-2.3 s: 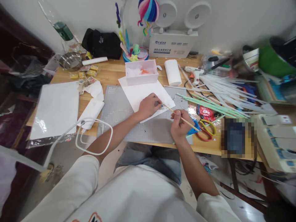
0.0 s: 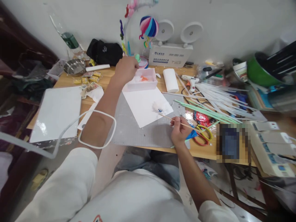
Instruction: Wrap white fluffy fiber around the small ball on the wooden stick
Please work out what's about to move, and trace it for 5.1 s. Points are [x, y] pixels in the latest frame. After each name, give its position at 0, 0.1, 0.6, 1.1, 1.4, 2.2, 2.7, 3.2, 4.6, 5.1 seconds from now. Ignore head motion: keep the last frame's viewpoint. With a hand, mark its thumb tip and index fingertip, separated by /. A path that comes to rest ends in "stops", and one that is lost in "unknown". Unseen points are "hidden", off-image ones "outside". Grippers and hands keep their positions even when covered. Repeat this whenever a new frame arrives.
thin wooden stick: [180, 123] [180, 124] [179, 124] [179, 124] [179, 112] [171, 106] [169, 107] hidden [176, 124] [176, 122]
small white fluffy ball: [158, 107] [158, 107] [158, 107] [158, 107] [158, 107] [158, 107] [158, 107] [158, 107] [163, 110] [162, 110]
tuft of white fiber: hidden hidden [140, 73] [137, 70] [161, 95] [163, 104] [161, 104] [155, 106] hidden hidden
left hand: [136, 71]/[138, 71] [137, 75]/[139, 75] [138, 73]/[139, 74] [138, 70]/[140, 73] [161, 96]/[160, 99] [167, 102]/[163, 106] [161, 102]/[160, 102] [155, 109]/[155, 109] [160, 110]/[162, 110] [161, 109]/[162, 109]
right hand: [178, 117]/[172, 121] [177, 118]/[171, 121] [176, 119]/[171, 121] [177, 119]/[171, 120] [172, 108]/[170, 105] [165, 104]/[163, 104] [164, 105]/[162, 106] unknown

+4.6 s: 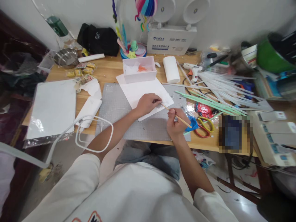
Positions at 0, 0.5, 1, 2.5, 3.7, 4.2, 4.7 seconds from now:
thin wooden stick: [176, 116] [176, 114] [174, 97] [179, 117] [181, 118] [176, 96] [179, 117]
tuft of white fiber: hidden hidden hidden hidden [149, 67] [161, 93] [154, 98]
left hand: [160, 102]/[161, 102] [160, 102]/[161, 102] [157, 97]/[160, 98] [134, 65]/[136, 67] [149, 65]/[146, 72] [162, 90]/[159, 96] [152, 101]/[152, 101]
right hand: [172, 111]/[168, 113] [172, 109]/[169, 112] [168, 95]/[167, 101] [175, 111]/[169, 115] [177, 111]/[170, 112] [164, 93]/[168, 91] [173, 110]/[168, 109]

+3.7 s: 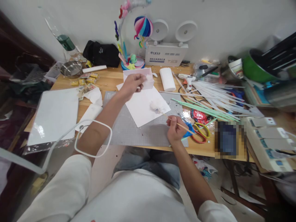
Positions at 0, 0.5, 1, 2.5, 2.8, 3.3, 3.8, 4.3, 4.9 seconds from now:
thin wooden stick: [178, 124] [172, 104] [176, 124] [172, 124] [171, 122] [170, 110] [167, 103] [174, 112] [175, 119]
tuft of white fiber: [148, 78] [158, 101] [153, 105] hidden hidden hidden hidden hidden hidden
left hand: [147, 77]/[145, 82] [159, 98]/[157, 104] [150, 108]/[151, 108] [157, 110]/[158, 109] [157, 110]/[158, 109] [153, 108]/[157, 107] [156, 109]/[157, 108] [155, 110]/[158, 108] [147, 93]/[150, 91]
right hand: [174, 118]/[168, 118] [162, 101]/[165, 99] [170, 117]/[165, 115] [169, 119]/[164, 119] [168, 118]/[163, 119] [163, 107]/[162, 113] [161, 97]/[163, 106] [175, 107]/[170, 112] [171, 114]/[167, 116]

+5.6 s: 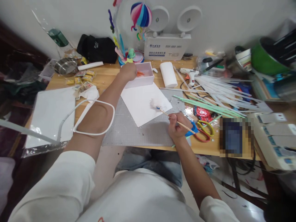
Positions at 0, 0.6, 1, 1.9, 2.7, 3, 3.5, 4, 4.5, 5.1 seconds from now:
thin wooden stick: [177, 121] [177, 120] [177, 121] [179, 120] [175, 121] [175, 120] [173, 106] [178, 112] [177, 122] [179, 123]
small white fluffy ball: [156, 104] [156, 104] [156, 104] [162, 107] [161, 106] [160, 107] [157, 106] stops
left hand: [135, 75]/[136, 73] [135, 69]/[136, 70] [148, 88]/[145, 88] [157, 109]/[160, 107] [158, 108]/[160, 105] [156, 105]/[159, 103] [150, 103]/[155, 101] [152, 106]/[156, 101] [133, 72]/[138, 72] [135, 72]/[139, 72]
right hand: [173, 116]/[168, 117] [174, 115]/[168, 116] [172, 115]/[167, 117] [176, 115]/[171, 116] [172, 116]/[167, 117] [171, 115]/[166, 116] [167, 103]/[167, 111] [178, 107]/[173, 112] [181, 118]/[172, 121] [178, 118]/[170, 120]

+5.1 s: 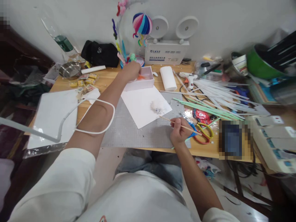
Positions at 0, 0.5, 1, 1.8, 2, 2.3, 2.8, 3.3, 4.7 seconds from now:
left hand: [136, 75]/[139, 76] [126, 80]/[128, 78] [126, 81]/[128, 79] [128, 75]/[129, 75] [128, 80]/[128, 80] [129, 70]/[129, 70] [148, 104]/[145, 104] [156, 113]/[157, 114] [156, 112]/[159, 110]

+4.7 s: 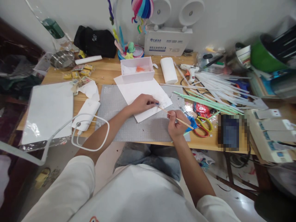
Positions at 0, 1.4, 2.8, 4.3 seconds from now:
thin wooden stick: [176, 118] [174, 118] [171, 124] [170, 102]
left hand: [156, 106]/[159, 104] [156, 102]/[156, 102] [155, 105]/[155, 104] [154, 101]/[158, 97]
right hand: [173, 113]/[167, 114] [169, 113]/[164, 114] [169, 122]/[163, 120] [163, 99]/[163, 106]

